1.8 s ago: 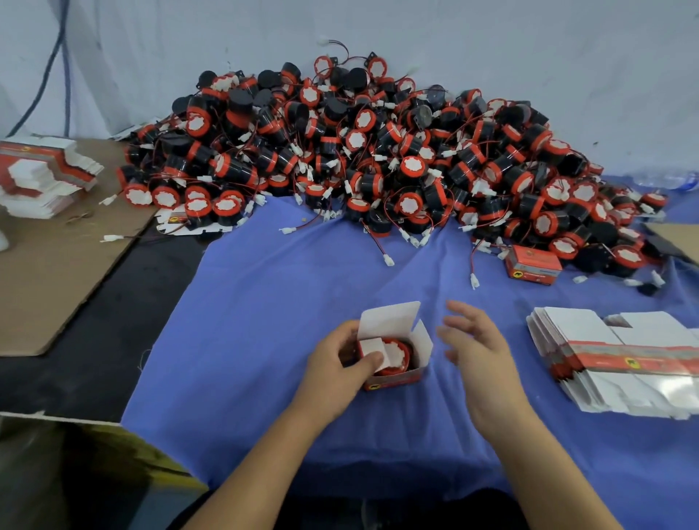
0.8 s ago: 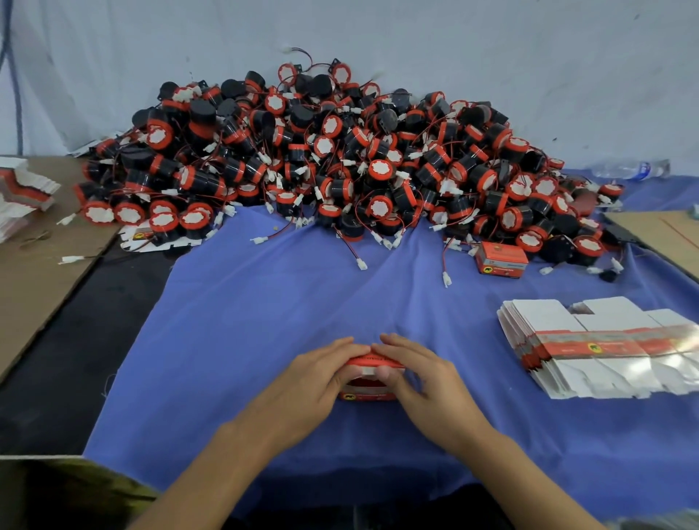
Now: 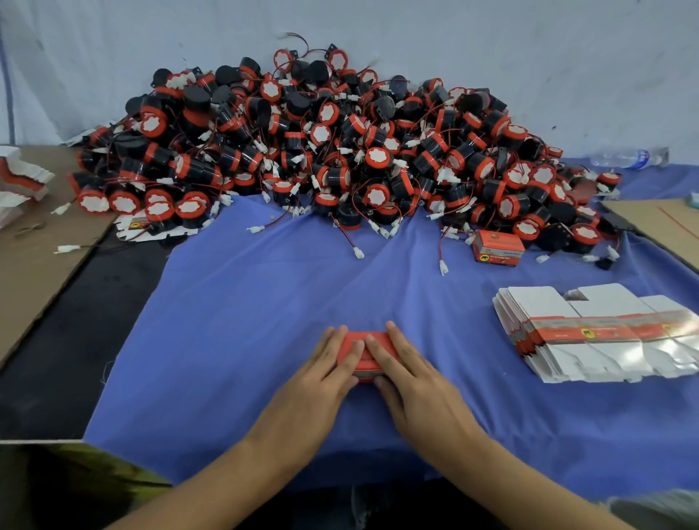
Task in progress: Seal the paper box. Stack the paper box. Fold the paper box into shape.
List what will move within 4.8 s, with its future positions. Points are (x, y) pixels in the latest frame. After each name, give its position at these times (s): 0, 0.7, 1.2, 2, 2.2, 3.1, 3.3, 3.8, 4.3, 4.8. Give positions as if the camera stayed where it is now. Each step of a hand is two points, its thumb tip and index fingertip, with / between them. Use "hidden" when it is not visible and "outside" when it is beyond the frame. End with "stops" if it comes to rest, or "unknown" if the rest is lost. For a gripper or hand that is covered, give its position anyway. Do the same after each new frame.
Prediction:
red paper box: (366, 355) (489, 237) (501, 221) stops
red paper box: (559, 331) (559, 331) (559, 331) (575, 322) (575, 312) (335, 352) (336, 347) (318, 367) (344, 391) (341, 416)
left hand: (354, 375)/(363, 340) (478, 238)/(473, 224) (496, 252)/(485, 209) (566, 354)/(565, 363) (563, 346)/(566, 355) (322, 346)/(343, 342) (349, 410)/(344, 346) (285, 360)/(302, 317) (329, 398)/(336, 329) (340, 419)/(344, 339)
right hand: (377, 378)/(368, 338) (511, 244)/(505, 225) (520, 251)/(523, 212) (584, 362)/(592, 351) (597, 356)/(601, 348) (332, 392)/(338, 355) (339, 372)/(330, 349) (345, 389)/(312, 361) (370, 349)/(329, 347) (350, 416)/(327, 385)

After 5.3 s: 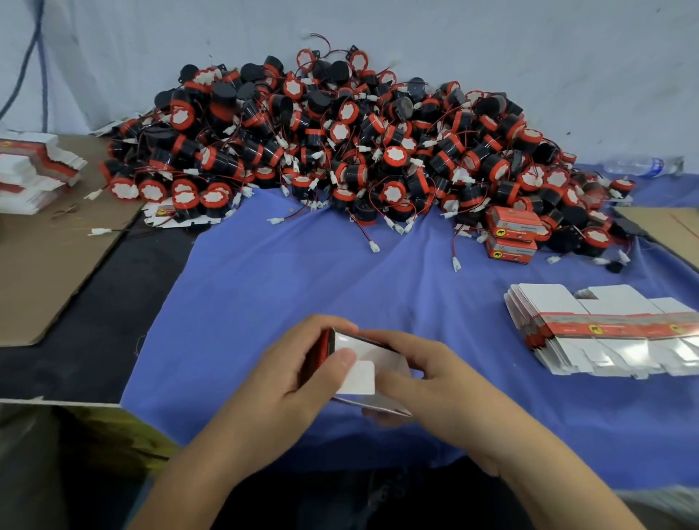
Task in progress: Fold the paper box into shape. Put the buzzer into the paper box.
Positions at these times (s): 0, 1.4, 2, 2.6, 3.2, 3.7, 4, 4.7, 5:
red paper box: (360, 372) (354, 368) (358, 374) (366, 378) (372, 390) (365, 389) (350, 352) (360, 348) (360, 348)
left hand: (350, 351)/(357, 333) (338, 371)/(354, 335) (344, 385)/(360, 342) (316, 371)/(341, 347) (353, 407)/(354, 362) (371, 469)/(340, 341) (359, 403)/(320, 335) (288, 317)/(294, 289) (345, 241)/(352, 223)
right hand: (369, 366)/(347, 340) (374, 389)/(395, 348) (357, 392)/(367, 344) (338, 410)/(369, 333) (362, 404)/(369, 351) (332, 446)/(376, 333) (369, 386)/(403, 325) (433, 311)/(424, 298) (372, 242)/(375, 228)

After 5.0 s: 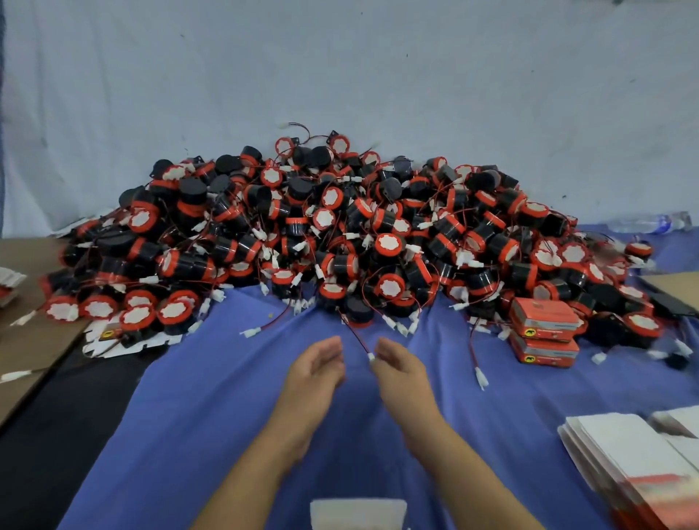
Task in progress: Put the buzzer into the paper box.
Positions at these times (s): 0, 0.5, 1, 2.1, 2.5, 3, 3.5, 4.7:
red paper box: (358, 516) (358, 516) (358, 516) (358, 516) (358, 516) (358, 516) (383, 527) (372, 504)
red and black buzzer: (358, 310) (363, 311) (347, 344) (344, 351) outside outside outside hidden
left hand: (336, 367)/(343, 341) (364, 316)/(356, 284) (345, 335)/(351, 309) (368, 362)/(347, 320) outside outside outside outside
right hand: (372, 363)/(373, 340) (364, 332)/(356, 299) (387, 321)/(383, 320) (421, 356)/(420, 317) (446, 492)/(440, 507) (409, 503)/(398, 519) outside outside

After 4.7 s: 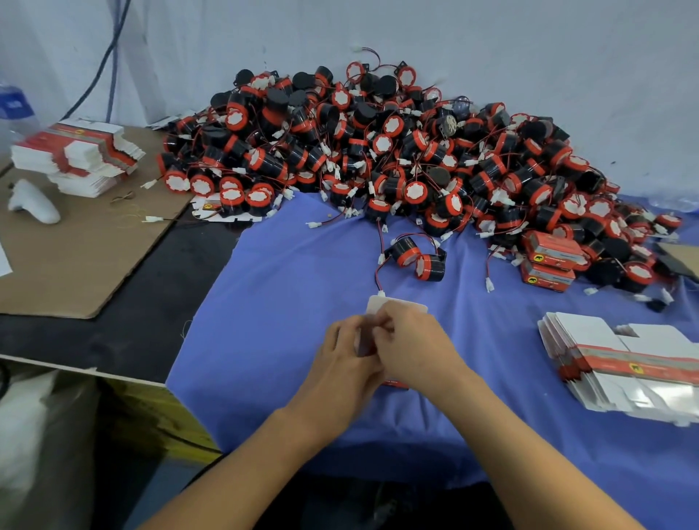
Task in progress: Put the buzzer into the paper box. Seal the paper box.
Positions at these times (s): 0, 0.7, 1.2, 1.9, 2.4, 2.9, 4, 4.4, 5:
red paper box: (391, 344) (389, 334) (392, 326) (393, 346) (387, 358) (385, 357) (382, 360) (390, 359) (398, 349)
left hand: (385, 367)/(398, 352) (382, 363)/(370, 314) (365, 372)/(380, 353) (377, 345)/(375, 352) (377, 352)/(386, 323) (383, 364)/(385, 327) (375, 365)/(387, 339) (377, 374)/(385, 353) (387, 361)/(380, 335)
right hand: (382, 329)/(376, 330) (358, 342)/(364, 359) (370, 343)/(371, 343) (422, 341)/(426, 318) (413, 348)/(405, 337) (398, 367)/(397, 331) (402, 376)/(401, 339) (410, 381)/(399, 350) (417, 365)/(427, 339)

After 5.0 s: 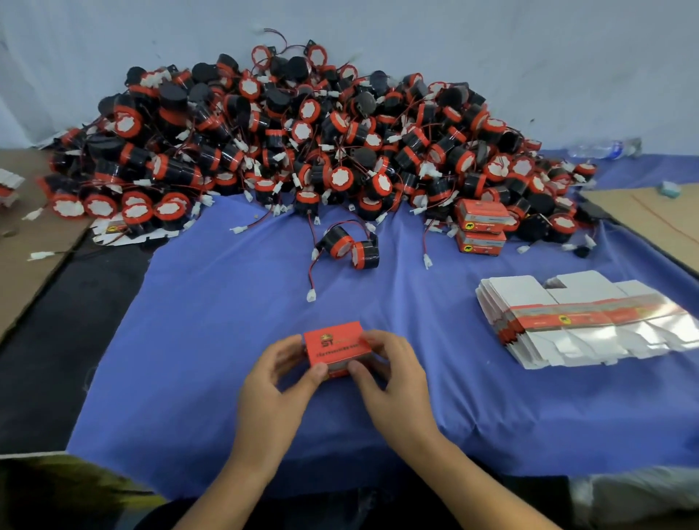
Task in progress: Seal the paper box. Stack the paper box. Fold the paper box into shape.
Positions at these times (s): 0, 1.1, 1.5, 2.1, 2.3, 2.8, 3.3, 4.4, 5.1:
red paper box: (337, 349) (485, 199) (471, 189) stops
red paper box: (538, 318) (538, 318) (538, 318) (546, 312) (554, 297) (448, 280) (319, 302) (303, 354) (283, 351)
left hand: (323, 367)/(310, 340) (467, 218)/(482, 188) (519, 307)/(515, 296) (542, 338)/(532, 332) (527, 320)/(524, 314) (417, 307)/(422, 257) (321, 338)/(258, 247) (265, 446)/(266, 304) (264, 364)/(237, 304)
right hand: (355, 363)/(359, 335) (501, 214)/(502, 184) (592, 299)/(591, 281) (562, 333)/(560, 323) (577, 323)/(579, 295) (445, 276)/(470, 267) (345, 260)/(319, 301) (331, 346)/(309, 324) (306, 363)/(297, 308)

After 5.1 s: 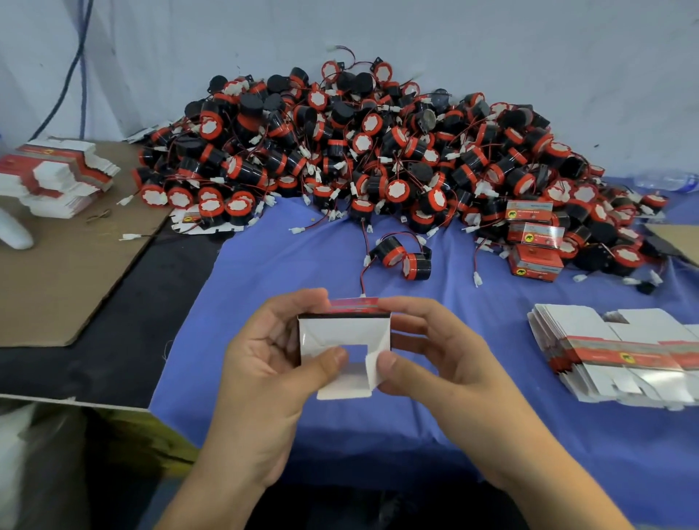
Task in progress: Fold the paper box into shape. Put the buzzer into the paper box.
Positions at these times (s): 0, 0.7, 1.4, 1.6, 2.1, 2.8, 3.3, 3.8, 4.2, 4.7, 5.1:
red paper box: (344, 348) (337, 351) (374, 355) (377, 357) (385, 361) (371, 344) (366, 360) stops
red and black buzzer: (416, 266) (416, 266) (416, 266) (416, 266) (416, 266) (416, 266) (416, 266) (422, 263) (419, 226) (363, 313) (370, 356)
left hand: (343, 356)/(327, 299) (342, 364)/(334, 320) (368, 362)/(374, 328) (365, 369)/(376, 341) (365, 366)/(369, 329) (352, 385)/(347, 329) (303, 336)/(312, 296) (413, 267)/(421, 268) (430, 227)/(423, 214) (371, 332)/(371, 298) (365, 362)/(363, 354)
right hand: (383, 360)/(377, 310) (372, 363)/(369, 361) (387, 373)/(394, 327) (379, 375)/(394, 337) (377, 383)/(431, 296) (393, 362)/(440, 302) (427, 327)/(428, 310) (410, 265)/(417, 253) (419, 253)/(444, 211) (409, 284)/(419, 295) (395, 321)/(403, 329)

